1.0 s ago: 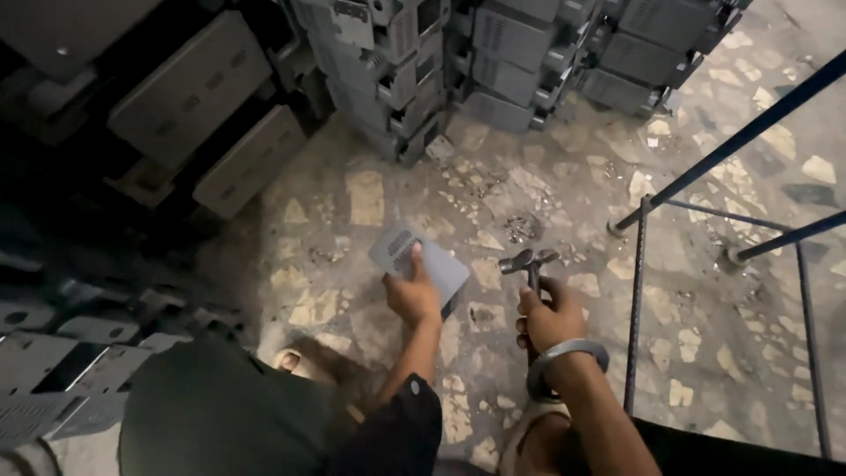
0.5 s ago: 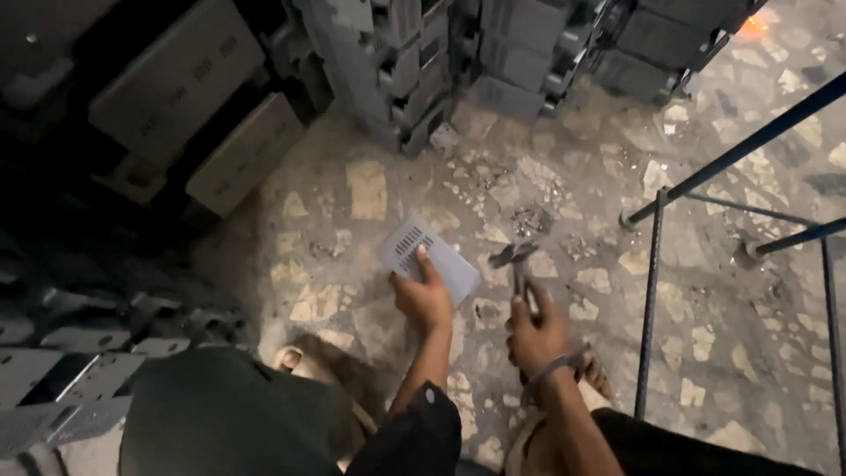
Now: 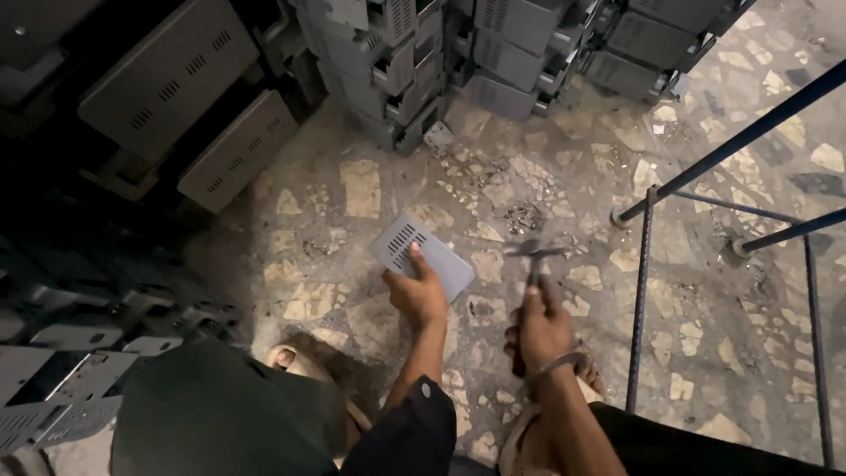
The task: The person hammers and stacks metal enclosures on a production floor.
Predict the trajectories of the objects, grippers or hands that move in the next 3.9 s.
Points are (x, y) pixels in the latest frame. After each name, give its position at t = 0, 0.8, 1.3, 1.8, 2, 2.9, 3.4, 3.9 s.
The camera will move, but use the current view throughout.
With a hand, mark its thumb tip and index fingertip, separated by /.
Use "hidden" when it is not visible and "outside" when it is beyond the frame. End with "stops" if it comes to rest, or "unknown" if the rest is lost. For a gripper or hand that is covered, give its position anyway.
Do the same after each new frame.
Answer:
small gray vented metal enclosure: (423, 260) (419, 257) (419, 257) (420, 257) (423, 258) (458, 282) stops
hammer with dark handle: (533, 282) (505, 297) (526, 283) (539, 274) (515, 282) (517, 263) (549, 219) (525, 255)
left hand: (417, 244)/(400, 265) (410, 244)/(396, 262) (410, 242)/(397, 264) (413, 243)/(398, 263) (414, 244)/(399, 263) (457, 265)/(431, 270) stops
right hand: (525, 292)/(529, 277) (505, 302)/(506, 286) (522, 292)/(521, 277) (536, 280)/(535, 272) (515, 289)/(511, 273) (515, 278)/(525, 255) (538, 222)/(539, 208) (530, 247)/(527, 236)

